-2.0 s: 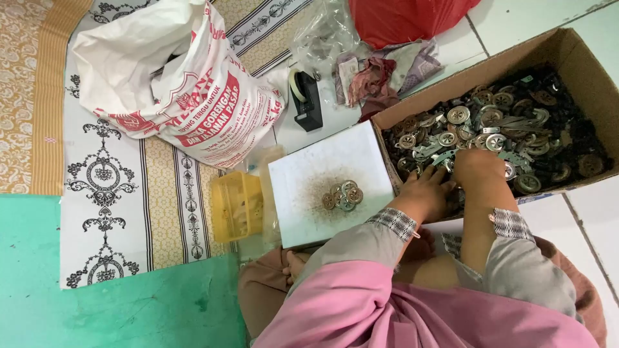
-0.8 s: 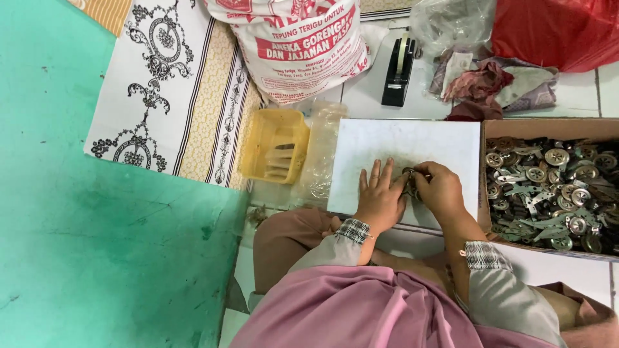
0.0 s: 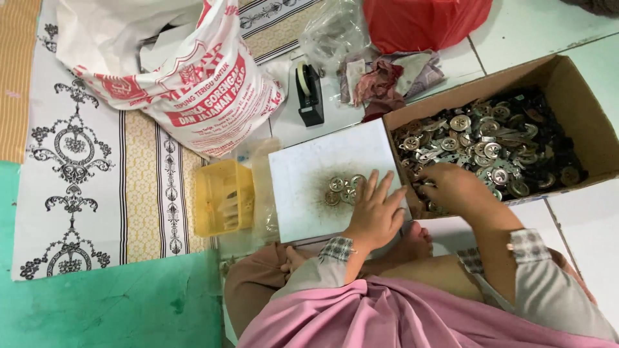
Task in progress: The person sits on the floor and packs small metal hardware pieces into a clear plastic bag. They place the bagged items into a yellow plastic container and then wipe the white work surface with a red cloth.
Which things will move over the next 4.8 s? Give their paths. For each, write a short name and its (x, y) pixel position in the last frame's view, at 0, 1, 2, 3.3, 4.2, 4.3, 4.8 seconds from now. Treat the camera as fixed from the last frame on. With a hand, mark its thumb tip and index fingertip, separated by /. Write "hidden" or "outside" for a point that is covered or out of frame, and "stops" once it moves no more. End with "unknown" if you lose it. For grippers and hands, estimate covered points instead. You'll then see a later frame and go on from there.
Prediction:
round metal disc: hidden hidden (355, 207) (343, 201) stops
left hand: (401, 210)/(405, 191) (455, 203)/(455, 186) (360, 243)/(353, 217) (426, 219)/(426, 190) (474, 197)/(473, 185) (472, 199)/(471, 187) (442, 199)/(441, 175)
right hand: (426, 187)/(422, 176) (498, 162)/(493, 156) (363, 207)/(361, 200) (451, 175)/(449, 161) (501, 175)/(496, 174) (498, 179)/(489, 173) (449, 175)/(447, 166)

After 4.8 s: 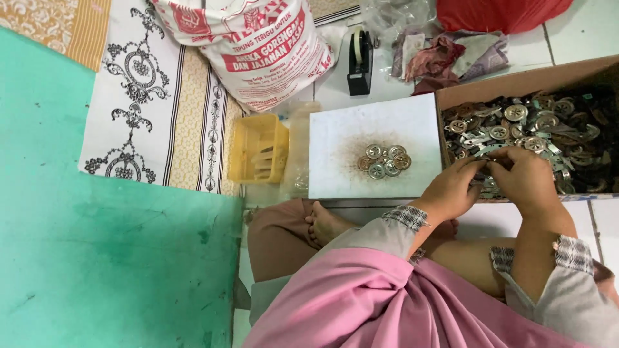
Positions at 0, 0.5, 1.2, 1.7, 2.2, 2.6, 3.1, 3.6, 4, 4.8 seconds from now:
round metal disc: hidden hidden hidden hidden hidden hidden hidden (450, 169) (395, 182) (390, 177)
round metal disc: (486, 160) (398, 174) (383, 157) hidden hidden hidden hidden hidden hidden hidden
left hand: (481, 185)/(485, 161) (389, 180)/(387, 166) (382, 166)/(383, 155) (399, 167)/(400, 158) (486, 151)/(494, 136) (474, 153)/(486, 136) (469, 177)/(479, 162) (440, 207)/(447, 169) (379, 218)/(382, 189) (363, 185)/(369, 165)
right hand: (493, 164)/(492, 155) (406, 174)/(407, 165) (391, 153)/(391, 149) (415, 146)/(414, 140) (501, 146)/(506, 141) (489, 146)/(497, 143) (500, 145)/(504, 138) (458, 172)/(458, 163) (398, 182)/(397, 175) (385, 169)/(386, 164)

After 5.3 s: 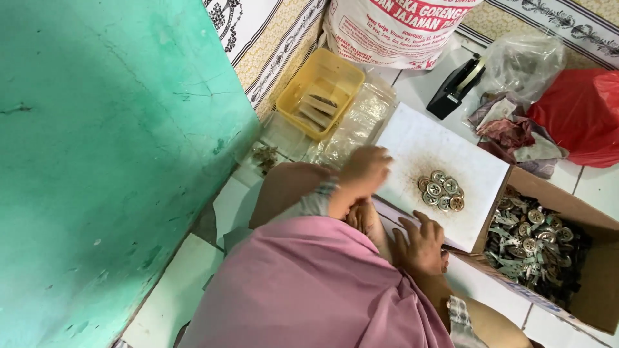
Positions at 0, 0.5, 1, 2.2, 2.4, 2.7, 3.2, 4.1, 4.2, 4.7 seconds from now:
clear plastic bag: hidden (354, 133) (358, 131) (414, 223) (408, 214) (408, 234) (412, 237) (470, 268) (444, 261) (453, 234)
left hand: (390, 167)/(394, 163) (343, 150)/(341, 142) (344, 144)/(349, 129) (366, 229)/(382, 207) (354, 203)/(363, 185) (405, 232)/(415, 225) (419, 228)/(417, 227) (505, 266)/(490, 255) (472, 240)/(464, 239) (443, 210)/(457, 212)
right hand: (396, 230)/(402, 218) (391, 228)/(395, 220) (390, 226)/(393, 221) (470, 219)/(468, 220) (455, 216)/(455, 219) (417, 226)/(423, 229) (415, 231)/(423, 230) (463, 268)/(469, 268) (436, 266)/(440, 262) (452, 206)/(460, 200)

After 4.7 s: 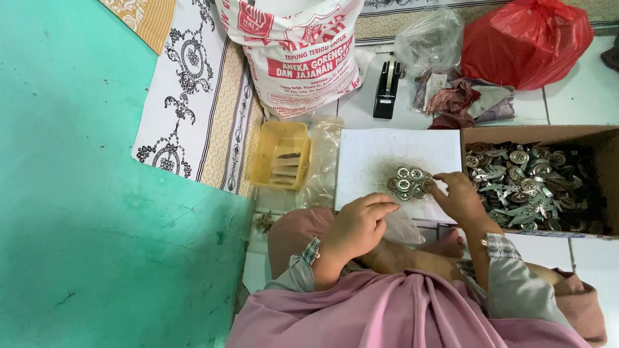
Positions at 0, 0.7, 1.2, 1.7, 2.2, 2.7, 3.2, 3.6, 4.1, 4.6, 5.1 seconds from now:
clear plastic bag: (401, 225) (397, 219) (398, 208) (378, 185) (377, 193) (379, 191) (383, 190) (382, 186) (378, 188) (377, 194) (375, 194)
round metal disc: hidden hidden hidden (428, 178) (432, 174) (425, 164) (390, 182) (359, 225) (359, 225) (370, 225) (382, 226)
left hand: (385, 210)/(396, 207) (383, 210)/(394, 202) (382, 196)/(396, 189) (358, 174)/(373, 164) (359, 182)/(371, 172) (364, 181)/(374, 172) (372, 183)/(382, 173) (370, 173)/(381, 161) (362, 177)/(375, 165) (363, 184)/(374, 172) (360, 184)/(371, 173)
right hand: (431, 187)/(435, 178) (435, 187)/(443, 175) (434, 184)/(434, 180) (423, 174)/(431, 167) (424, 178)/(432, 167) (429, 168)/(438, 161) (390, 185)/(391, 178) (431, 182)/(433, 178) (426, 206)/(426, 201) (412, 240)/(414, 234) (405, 239)/(404, 234)

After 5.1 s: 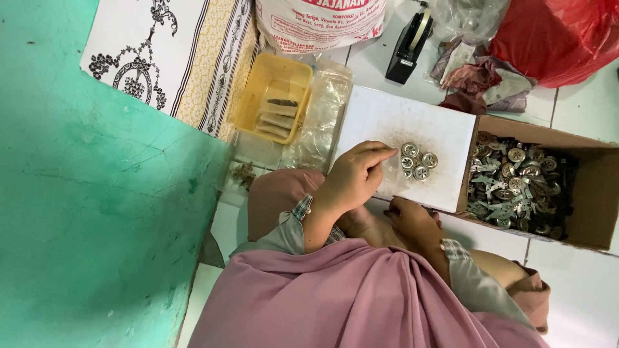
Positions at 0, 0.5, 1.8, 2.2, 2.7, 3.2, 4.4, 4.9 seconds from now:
clear plastic bag: (395, 174) (405, 181) (394, 170) (391, 174) (394, 169) (404, 167) (413, 164) (426, 158)
round metal disc: (392, 209) (416, 188) hidden hidden hidden hidden hidden hidden
round metal disc: (429, 160) (429, 160) (428, 161) (390, 161) (391, 161) hidden hidden hidden
round metal disc: (409, 150) (409, 150) hidden hidden hidden hidden (444, 154) hidden
left hand: (379, 159)/(396, 149) (392, 165)/(408, 156) (380, 152)/(397, 140) (379, 154)/(396, 141) (379, 153)/(396, 140) (385, 156)/(398, 148) (392, 154)/(408, 142) (396, 153)/(421, 136)
right hand: (393, 215)/(392, 210) (413, 181)/(425, 175) (437, 163)/(453, 160) (392, 166)/(389, 165) (396, 189)/(400, 183) (420, 165)/(424, 163) (451, 159)/(458, 158) (462, 157)/(463, 154)

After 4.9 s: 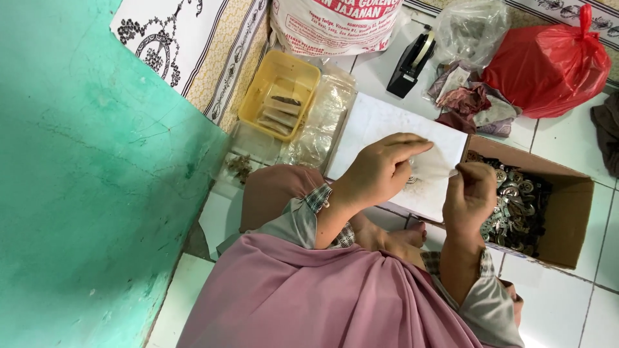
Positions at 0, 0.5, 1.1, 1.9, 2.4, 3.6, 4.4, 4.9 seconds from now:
clear plastic bag: (428, 166) (410, 166) (409, 166) (416, 172) (412, 166) (431, 165) (393, 162) (394, 163)
round metal disc: hidden (409, 181) (440, 162) hidden hidden hidden hidden hidden
left hand: (405, 157)/(430, 143) (389, 158)/(410, 143) (392, 159)/(410, 145) (395, 162)/(417, 149) (391, 159)/(412, 144) (405, 158)/(432, 145) (377, 152)/(396, 139) (375, 153)/(393, 141)
right hand: (460, 170)/(461, 166) (395, 174)/(412, 174) (442, 166)/(457, 164) (398, 181)/(406, 182) (396, 186)/(409, 179) (443, 165)/(446, 159) (375, 177)/(384, 182) (382, 181)/(390, 184)

